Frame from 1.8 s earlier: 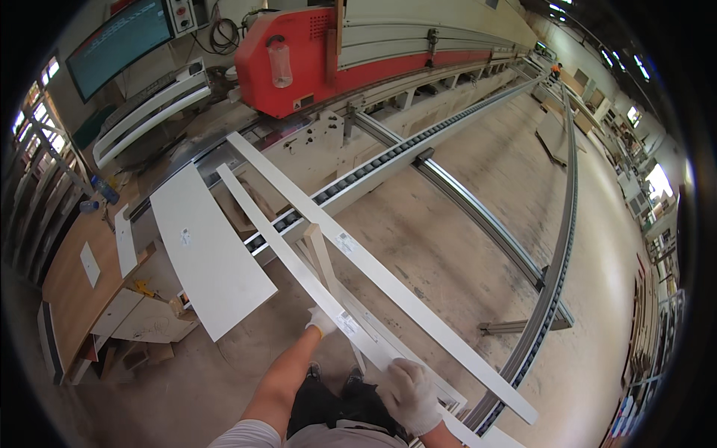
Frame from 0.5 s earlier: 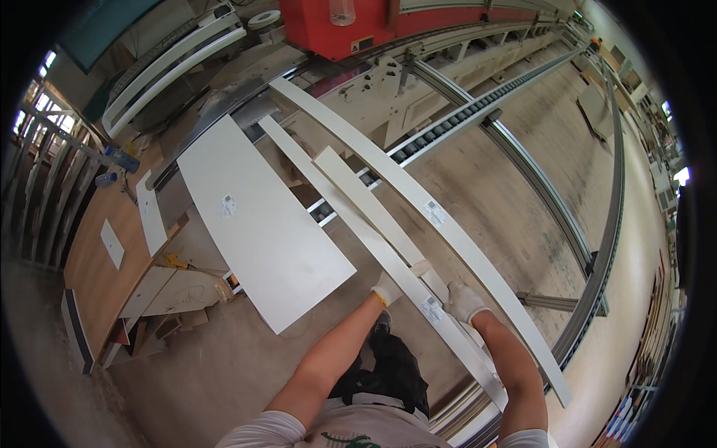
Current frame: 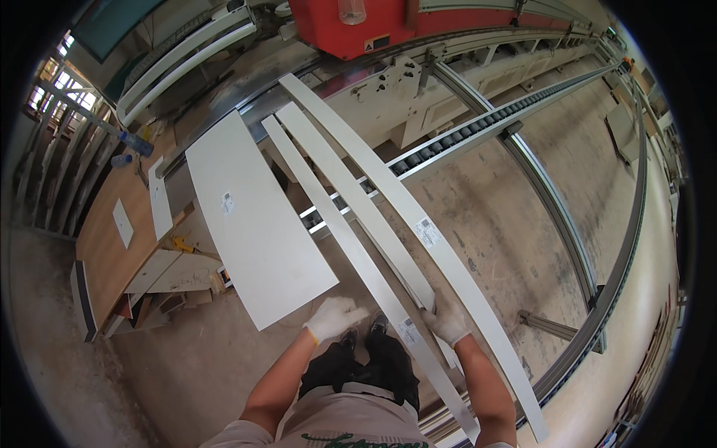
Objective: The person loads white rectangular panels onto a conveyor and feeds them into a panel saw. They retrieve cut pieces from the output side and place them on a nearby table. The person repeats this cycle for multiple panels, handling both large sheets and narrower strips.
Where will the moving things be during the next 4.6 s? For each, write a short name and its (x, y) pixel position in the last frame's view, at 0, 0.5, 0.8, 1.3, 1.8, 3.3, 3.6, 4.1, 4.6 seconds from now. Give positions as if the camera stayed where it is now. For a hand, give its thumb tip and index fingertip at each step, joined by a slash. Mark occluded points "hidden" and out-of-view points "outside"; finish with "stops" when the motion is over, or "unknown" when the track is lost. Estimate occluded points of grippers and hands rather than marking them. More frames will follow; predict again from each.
long white strip: (383, 296) (373, 284) (379, 276) (357, 284) (367, 267) (357, 257) (356, 255) (350, 248) (351, 245)
long white strip: (408, 274) (396, 259) (393, 251) (405, 281) (376, 248) (359, 235) (361, 236) (352, 225) (351, 221)
long white strip: (435, 244) (435, 244) (435, 244) (435, 244) (435, 244) (435, 244) (421, 219) (396, 238) (394, 233)
left hand: (367, 314)/(355, 318) (324, 210)/(314, 212) (314, 186)/(314, 178) (301, 155)/(282, 159) (295, 164)/(288, 157) (306, 139)/(292, 137) (301, 141)/(292, 140) (298, 146)/(296, 140) (301, 143)/(299, 139)
right hand: (423, 311)/(433, 284) (400, 279)/(409, 258) (388, 263)/(397, 245) (371, 255)/(380, 240) (379, 262)/(390, 252) (351, 250)/(367, 245) (345, 136)/(366, 123) (312, 153)/(333, 148) (303, 166)/(330, 143)

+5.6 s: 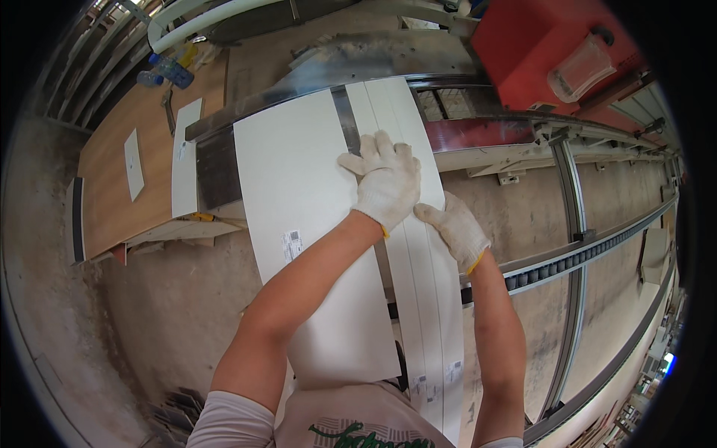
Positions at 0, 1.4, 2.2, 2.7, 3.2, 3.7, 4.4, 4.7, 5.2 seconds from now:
wide white panel: (311, 222) (311, 222) (311, 222) (311, 222) (322, 236) (328, 233) (325, 221) (325, 216) (345, 214)
long white strip: (410, 319) (409, 315) (411, 325) (411, 327) (410, 319) (409, 315) (417, 297) (415, 295) (433, 291)
long white strip: (430, 317) (429, 313) (431, 324) (428, 325) (425, 317) (426, 313) (435, 294) (434, 292) (452, 288)
long white strip: (451, 315) (449, 316) (444, 319) (440, 311) (441, 312) (441, 313) (469, 302) (466, 302) (477, 297)
left hand: (400, 173)/(397, 166) (410, 163)/(395, 158) (411, 173)/(406, 160) (405, 173)/(405, 159) (276, 245)/(280, 259) (282, 243)/(287, 253) (287, 250)/(291, 255) (286, 249)/(287, 266) (301, 243)/(305, 256)
right hand: (417, 208)/(419, 202) (419, 215)/(415, 210) (391, 239)/(446, 183) (385, 234)/(431, 180) (390, 235)/(433, 184) (396, 230)/(433, 185) (414, 222)/(423, 196) (414, 221)/(422, 196) (431, 215)/(434, 193)

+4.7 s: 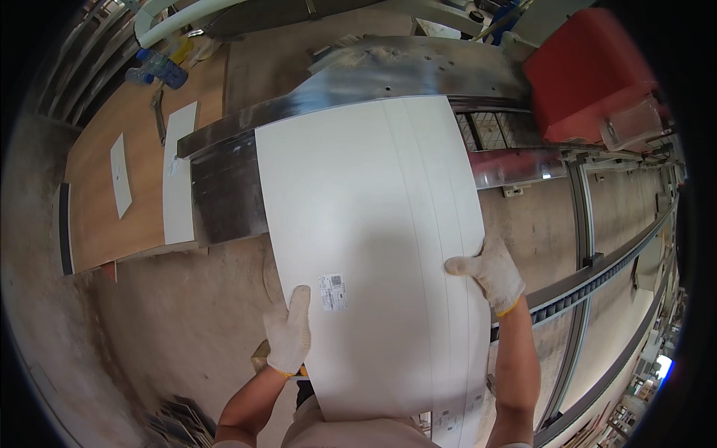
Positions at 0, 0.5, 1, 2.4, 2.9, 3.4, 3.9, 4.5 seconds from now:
wide white panel: (353, 260) (372, 257) (413, 249) (583, 237) (600, 230) (616, 212) (638, 336) (638, 336)
long white strip: (440, 334) (449, 328) (468, 323) (560, 260) (630, 356) stops
long white strip: (459, 332) (480, 328) (510, 321) (601, 263) (634, 349) stops
long white strip: (479, 328) (489, 323) (505, 316) (579, 253) (622, 290) stops
left hand: (303, 291)/(303, 306) (320, 283)/(322, 293) (354, 272)/(355, 276) (552, 209)/(531, 234) (591, 194)/(568, 208) (607, 178)/(593, 181) (520, 434)/(502, 426) outside
right hand: (449, 264)/(454, 232) (467, 258)/(466, 229) (496, 247)/(493, 221) (590, 200)/(590, 188) (603, 243)/(609, 235) (400, 445)/(401, 447) (333, 433)/(329, 428) outside/(293, 447)

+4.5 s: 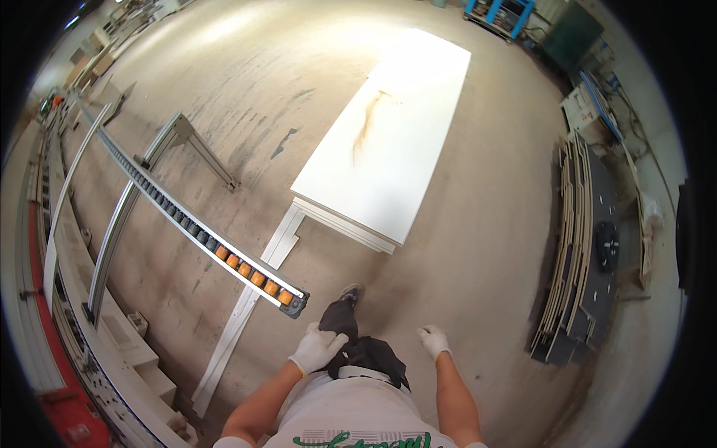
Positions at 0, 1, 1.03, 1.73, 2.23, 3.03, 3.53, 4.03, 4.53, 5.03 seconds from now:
short white labelled panel: outside outside outside outside outside (302, 418) (291, 380) (283, 366) (256, 321) (266, 321)
long white strip with QR label: hidden hidden hidden hidden hidden (225, 323) (240, 312) (238, 303) (234, 331) (247, 316)
long narrow white strip: (241, 319) (241, 319) (241, 319) (241, 319) (241, 319) (241, 319) (241, 319) (236, 314) (217, 333) (232, 309)
long plain white strip: (233, 315) (233, 315) (233, 315) (233, 315) (233, 315) (233, 315) (244, 317) (241, 307) (218, 329) (218, 299)
left hand: (342, 343)/(342, 343) (378, 425)/(387, 426) (377, 428)/(386, 429) outside outside (295, 426)/(297, 424) (286, 386)/(294, 385) (277, 370)/(281, 369) (256, 328)/(259, 326) (264, 326)/(263, 323)
right hand: (419, 330)/(422, 328) (395, 289)/(403, 289) (381, 293)/(388, 294) outside outside (278, 355)/(273, 345) (266, 288)/(252, 285) (253, 284)/(240, 284) (247, 290)/(232, 292) (254, 290)/(244, 285)

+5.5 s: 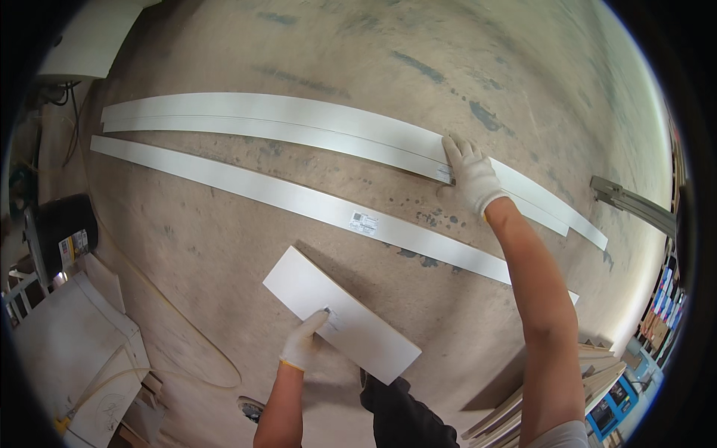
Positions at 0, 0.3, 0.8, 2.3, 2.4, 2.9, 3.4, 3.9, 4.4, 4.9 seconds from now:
short white labelled panel: (342, 316) (331, 318) (315, 303) (304, 194) (301, 200) (340, 280) (330, 279) (312, 282) (320, 272) (310, 265)
long white strip with QR label: (353, 220) (353, 220) (353, 220) (353, 220) (353, 220) (353, 220) (370, 198) (385, 167) (422, 225) (363, 378)
long narrow white strip: (347, 144) (335, 143) (325, 225) (367, 349) (379, 366) (318, 341) (276, 317) (298, 338) (297, 323) (423, 390)
long plain white strip: (364, 124) (352, 122) (339, 207) (402, 356) (414, 370) (334, 329) (284, 296) (307, 320) (305, 303) (291, 286)
left hand: (322, 313)/(331, 304) (313, 315)/(319, 305) (294, 299)/(299, 291) (283, 212)/(295, 198) (277, 204)/(289, 191) (322, 260)/(334, 243) (312, 272)/(322, 247) (286, 275)/(297, 252) (293, 261)/(303, 242) (277, 256)/(288, 231)
right hand: (450, 181)/(451, 135) (450, 183)/(447, 132) (397, 264)/(406, 211) (412, 370)/(425, 325) (426, 385)/(445, 346) (447, 367)/(480, 313) (444, 241)/(452, 215) (492, 234)/(501, 201) (536, 347)/(550, 308) (478, 425)/(492, 409)

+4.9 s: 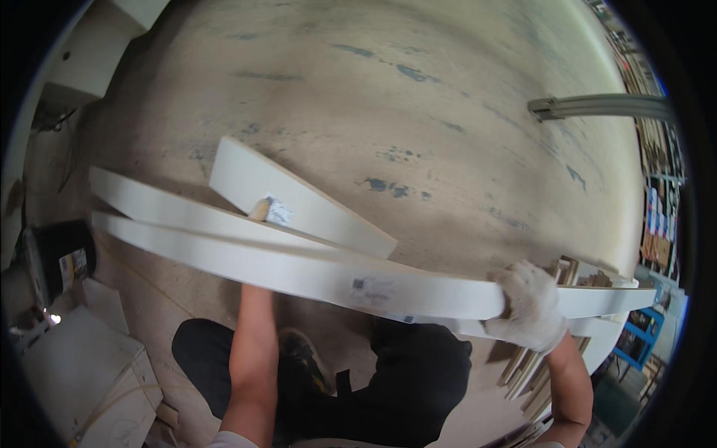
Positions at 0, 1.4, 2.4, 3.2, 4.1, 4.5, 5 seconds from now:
short white labelled panel: (291, 204) (397, 424) outside hidden hidden hidden hidden
long white strip with QR label: (358, 288) outside hidden hidden hidden hidden hidden
long narrow white strip: (431, 321) (338, 422) outside hidden hidden hidden hidden
long plain white strip: (280, 241) (337, 398) (513, 443) hidden hidden hidden hidden
left hand: (263, 204)/(270, 192) (387, 431)/(384, 407) outside unknown
right hand: (494, 311)/(497, 282) outside unknown

